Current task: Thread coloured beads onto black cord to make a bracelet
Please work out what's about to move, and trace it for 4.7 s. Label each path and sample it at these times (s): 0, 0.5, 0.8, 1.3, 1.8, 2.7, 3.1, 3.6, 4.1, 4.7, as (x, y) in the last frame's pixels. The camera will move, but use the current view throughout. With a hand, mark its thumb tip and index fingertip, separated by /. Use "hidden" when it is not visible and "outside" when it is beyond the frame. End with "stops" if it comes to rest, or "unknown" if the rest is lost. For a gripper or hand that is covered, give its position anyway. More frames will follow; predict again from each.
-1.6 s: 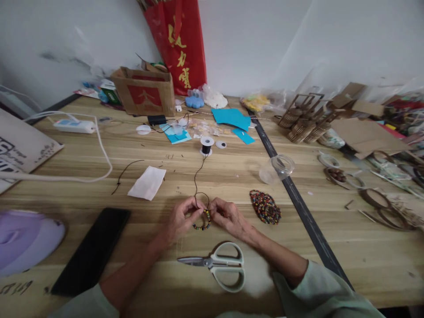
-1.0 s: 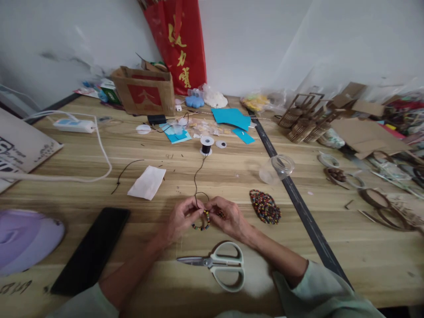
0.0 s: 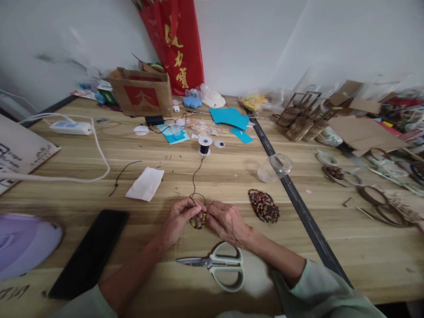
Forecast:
right hand: (207, 216)/(206, 221) (204, 225)/(206, 228) (204, 227)/(203, 229) (205, 222)/(206, 226) (207, 218)/(209, 223) (206, 218)/(208, 221) (205, 220)/(205, 222) (203, 225)/(204, 228) (204, 223)/(204, 225) (206, 217)/(205, 220)

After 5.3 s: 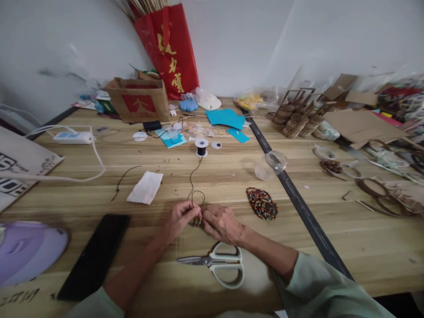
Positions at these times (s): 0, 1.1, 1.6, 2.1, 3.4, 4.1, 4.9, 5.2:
multicoloured bead bracelet: (195, 220) (194, 211) (194, 217) (191, 222) (190, 229) (189, 226) (189, 222) (188, 217)
white-handled scissors: (212, 261) (212, 261) (212, 261) (212, 261) (212, 261) (212, 261) (212, 261) (225, 254)
left hand: (202, 208)/(198, 217) (202, 214)/(202, 213) (205, 219)/(199, 214) (204, 217)/(199, 213) (202, 222)/(198, 218) (200, 217)/(197, 214) (196, 209)/(193, 206) (192, 204)/(189, 202)
right hand: (203, 220)/(204, 223) (204, 214)/(203, 217) (203, 213)/(206, 218) (203, 212)/(203, 214) (201, 217)/(205, 221) (201, 213)/(203, 215) (226, 267)/(208, 254) (239, 268)/(221, 252)

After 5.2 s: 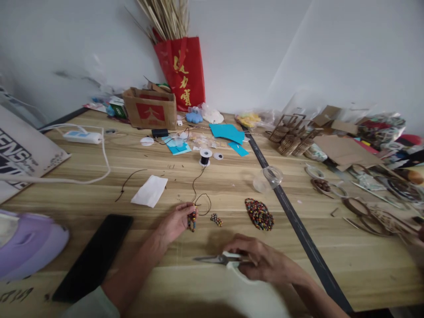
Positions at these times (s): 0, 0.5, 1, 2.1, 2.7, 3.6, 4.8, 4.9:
white-handled scissors: (227, 259) (222, 229) (216, 229) (213, 226) (213, 227) (218, 221) stops
left hand: (197, 209)/(193, 207) (196, 208)/(193, 205) (198, 207)/(193, 204) (201, 209)/(197, 207) (200, 210)/(196, 207) (200, 208)/(197, 206) (207, 215)/(204, 214) (206, 216)/(203, 214)
right hand: (240, 273)/(223, 257) (225, 245)/(217, 230) (213, 240)/(212, 233) (210, 239)/(206, 225) (213, 234)/(205, 225) (221, 233)/(215, 216) (216, 235)/(213, 217) (216, 235)/(213, 217)

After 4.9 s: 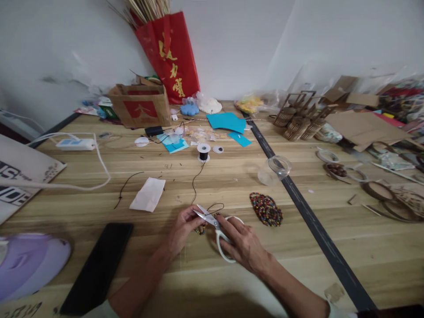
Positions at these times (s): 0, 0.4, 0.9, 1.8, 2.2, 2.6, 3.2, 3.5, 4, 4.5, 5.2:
multicoloured bead bracelet: (200, 227) (200, 227) (198, 227) (195, 219) (199, 221) (206, 222) (213, 217) (210, 218) stops
white-handled scissors: (218, 225) (218, 226) (218, 226) (200, 259) stops
left hand: (207, 219)/(204, 216) (207, 219)/(204, 217) (205, 216)/(202, 214) (200, 208)/(199, 205) (207, 213)/(205, 209) (215, 218)/(211, 212) (213, 220)/(212, 214) (210, 211)/(208, 217) (208, 210)/(209, 215) (211, 216)/(212, 214) (210, 215)/(212, 215)
right hand: (219, 238)/(214, 219) (219, 239)/(213, 219) (220, 239)/(213, 220) (205, 272)/(196, 257) (213, 237)/(215, 235) (211, 220)/(211, 215) (221, 212)/(220, 211) (219, 216)/(217, 212) (217, 215)/(216, 216) (221, 210)/(220, 212) (219, 214)/(218, 214)

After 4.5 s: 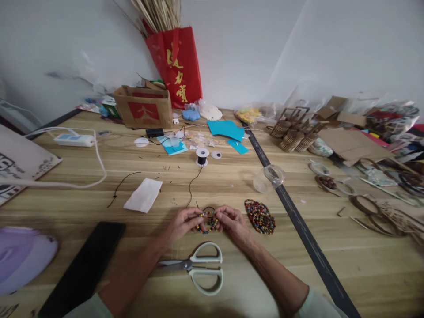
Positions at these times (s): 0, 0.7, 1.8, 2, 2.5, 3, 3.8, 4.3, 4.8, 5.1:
multicoloured bead bracelet: (207, 223) (207, 224) (207, 223) (207, 223) (206, 224) (235, 208) (261, 218) hidden hidden hidden
black cord: (191, 199) (191, 199) (191, 199) (191, 199) (191, 199) (191, 199) (191, 199) (189, 199) (187, 210) (193, 215)
left hand: (206, 219)/(207, 218) (205, 218)/(207, 218) (206, 219)/(206, 220) (205, 218)/(204, 220) (205, 219)/(204, 219) (205, 218)/(202, 225) (203, 217)/(202, 224) (198, 209)/(197, 215) (188, 200)/(187, 205) (196, 212)/(196, 212)
right hand: (217, 214)/(215, 216) (214, 218)/(213, 218) (217, 215)/(215, 215) (218, 213)/(215, 217) (212, 222)/(210, 221) (242, 207)/(240, 207) (269, 218)/(269, 217) (244, 214)/(244, 214) (203, 214)/(203, 214) (207, 205)/(206, 206)

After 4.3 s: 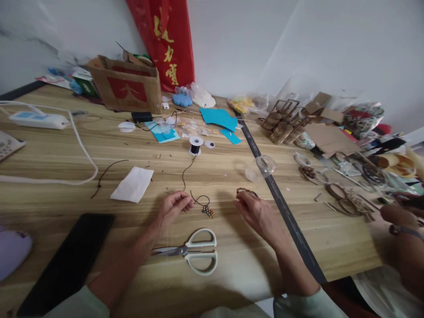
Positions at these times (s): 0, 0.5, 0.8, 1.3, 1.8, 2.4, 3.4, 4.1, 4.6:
black cord: (185, 188) (183, 199) (190, 203) (181, 198) (183, 181) (182, 182) (181, 182) (179, 181) (183, 178)
left hand: (194, 198)/(192, 204) (183, 189)/(181, 194) (190, 200)/(190, 201) (173, 186)/(176, 186) (172, 187)/(176, 187) (175, 188)/(178, 188) (174, 187)/(177, 187) (174, 187)/(177, 187) (178, 190)/(181, 184)
right hand: (237, 202)/(238, 201) (197, 203)/(197, 202) (202, 193)/(200, 195) (191, 201)/(191, 197) (181, 194)/(182, 193) (180, 195)/(182, 192) (183, 192)/(183, 189) (184, 191)/(183, 189) (182, 189)/(180, 193)

